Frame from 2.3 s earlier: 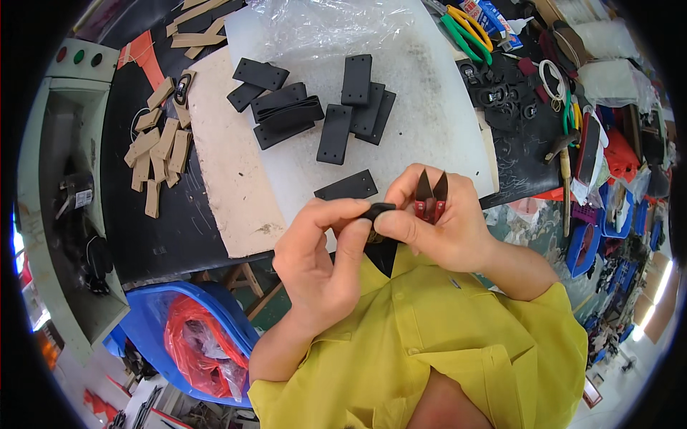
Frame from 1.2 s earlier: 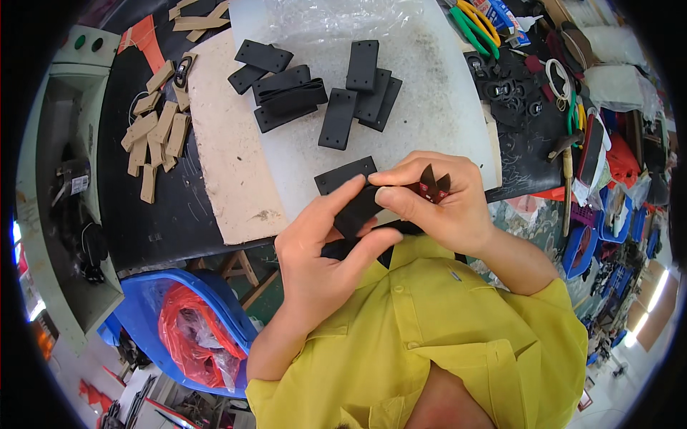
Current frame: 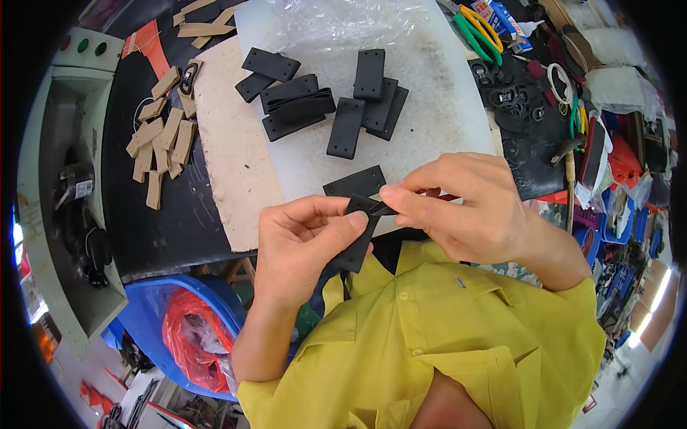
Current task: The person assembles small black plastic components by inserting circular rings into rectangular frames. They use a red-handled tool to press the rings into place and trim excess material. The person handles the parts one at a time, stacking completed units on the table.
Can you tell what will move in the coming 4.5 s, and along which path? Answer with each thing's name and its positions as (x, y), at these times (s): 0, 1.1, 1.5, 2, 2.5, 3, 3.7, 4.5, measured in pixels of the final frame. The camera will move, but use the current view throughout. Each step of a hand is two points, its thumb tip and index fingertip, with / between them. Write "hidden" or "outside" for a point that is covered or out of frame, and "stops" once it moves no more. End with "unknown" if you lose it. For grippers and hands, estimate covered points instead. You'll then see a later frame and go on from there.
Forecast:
red-handled thread snips: (413, 201) (415, 211) (437, 165) (411, 209) (423, 193) (386, 209) (448, 166) (517, 42)
black strip with buckle: (355, 233) (359, 201) (364, 191) (348, 204) (360, 200) (377, 183) (391, 203) hidden
left hand: (356, 218)/(356, 209) (353, 198)/(347, 191) (357, 211)/(340, 186) (332, 213)/(334, 198) (343, 215)/(340, 195) (341, 206)/(352, 175) (344, 219)/(351, 195) (282, 39)/(258, 25)
right hand: (410, 215)/(400, 196) (396, 222)/(392, 202) (395, 174)/(389, 161) (427, 220)/(409, 190) (427, 204)/(414, 185) (410, 216)/(397, 201) (416, 182)/(402, 186) (487, 32)/(482, 27)

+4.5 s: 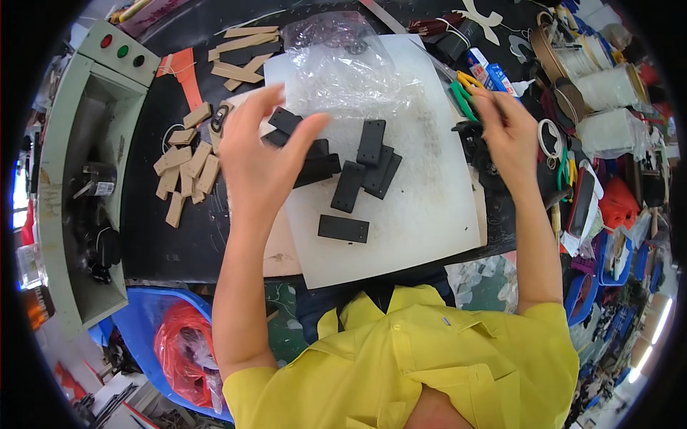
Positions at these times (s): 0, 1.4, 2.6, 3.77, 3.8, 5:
red-handled thread snips: (499, 110) hidden outside (459, 164) (462, 166) (414, 251)
clear plastic bag of buckles: (346, 64) (356, 67) (374, 50) (378, 115) stops
black ring buckle: hidden hidden hidden (423, 156) (421, 156) (368, 262)
left hand: (304, 110)/(286, 94) (297, 24)/(280, 36) outside/(323, 9) (379, 205)/(381, 172) (385, 207)/(384, 172) (363, 262)/(362, 238)
right hand: (473, 103)/(470, 98) (365, 26)/(381, 29) (381, 2)/(387, 9) (435, 158)/(436, 138) (434, 161)/(435, 141) (389, 254)/(378, 230)

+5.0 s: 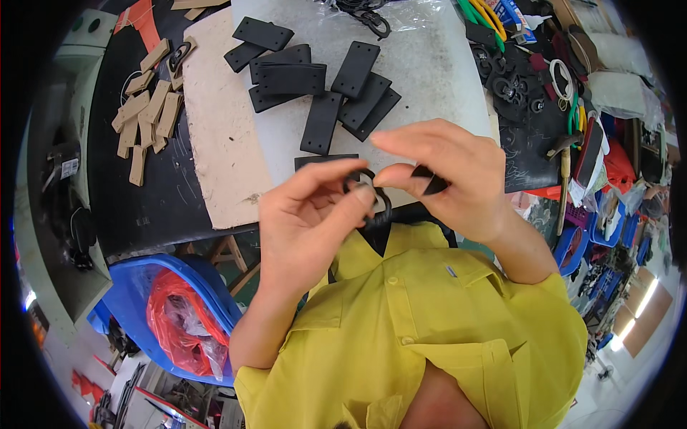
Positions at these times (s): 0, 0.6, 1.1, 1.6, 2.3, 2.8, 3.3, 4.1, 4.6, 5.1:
red-handled thread snips: (429, 179) (393, 240) (454, 186) (406, 210) (418, 172) (434, 209) (422, 183) (452, 166) (444, 178) (447, 141)
black rectangular strip: (325, 161) (325, 161) (325, 161) (326, 170) (351, 179) (363, 199) (358, 179) (361, 174) (360, 183) (343, 205)
black ring buckle: (367, 194) (334, 202) (382, 151) (329, 201) (356, 190) (370, 211) (358, 185) (361, 173) (362, 165) hidden
left hand: (361, 194)/(358, 163) (327, 201)/(313, 197) (320, 193)/(299, 170) (291, 174)/(291, 159) (335, 208)/(329, 194) (342, 200)/(351, 185) (357, 201)/(338, 151) (346, 198)/(349, 172) (337, 200)/(331, 169) (342, 192)/(345, 183)
right hand: (394, 183)/(381, 151) (367, 217)/(370, 190) (407, 175)/(392, 156) (354, 213)/(347, 199) (369, 184)/(371, 175) (376, 210)/(386, 193) (371, 203)/(379, 197) (394, 167)/(384, 156) (394, 174)/(387, 163) (420, 170)/(408, 111)

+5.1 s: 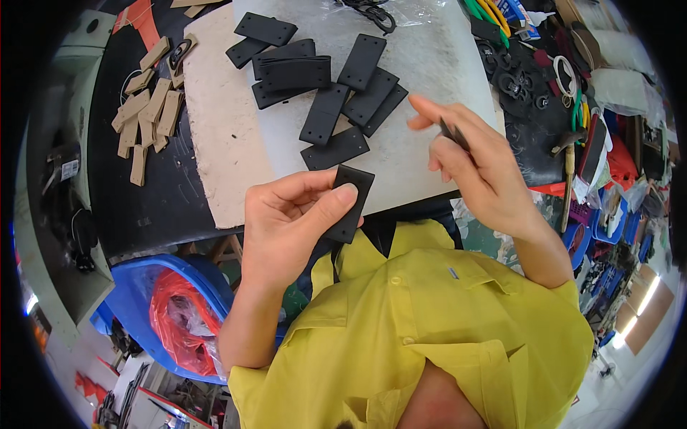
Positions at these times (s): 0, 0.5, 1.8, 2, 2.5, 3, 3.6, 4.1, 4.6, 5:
red-handled thread snips: (455, 137) (408, 186) (411, 151) (420, 148) (428, 176) (417, 178) (400, 181) (457, 136) (449, 153) (542, 82)
black rectangular strip: (349, 204) (346, 215) (342, 145) (354, 151) (341, 168) (348, 181) (372, 151) (394, 175) (383, 172) (504, 76)
black ring buckle: hidden hidden hidden hidden hidden (353, 170) (376, 173) (398, 177) (386, 185) (502, 77)
left hand: (349, 191)/(351, 182) (347, 202)/(351, 190) (338, 153)/(324, 129) (347, 174)/(334, 142) (314, 174)/(327, 172) (325, 189)/(328, 167) (324, 172)/(356, 152) (329, 188)/(332, 147) (365, 180)/(360, 167) (361, 22)/(390, 14)
right hand: (428, 168)/(415, 107) (405, 196)/(390, 178) (373, 171)/(374, 174) (388, 163)/(388, 163) (418, 188)/(403, 151) (413, 189)/(408, 167) (396, 183)/(391, 170) (414, 157)/(404, 169) (408, 162)/(400, 170) (517, 67)/(523, 68)

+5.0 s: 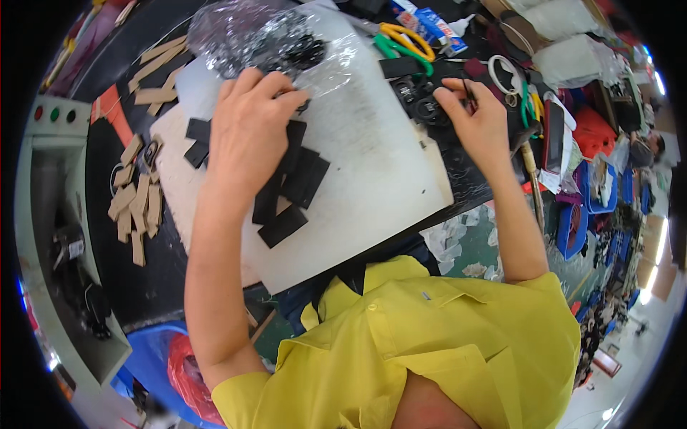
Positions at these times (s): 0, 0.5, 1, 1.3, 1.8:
red-handled thread snips: (469, 99) (393, 176) (357, 253) (359, 250) (364, 215)
black ring buckle: (297, 104) (321, 187) (293, 238) stops
left hand: (279, 109)/(300, 93) (313, 188)/(305, 168) (296, 232)/(291, 218) (301, 235)/(294, 216) (298, 232)/(273, 216)
right hand: (439, 94)/(448, 91) (356, 180)/(351, 161) (332, 241)/(323, 225) (339, 241)/(324, 227) (326, 240)/(332, 228)

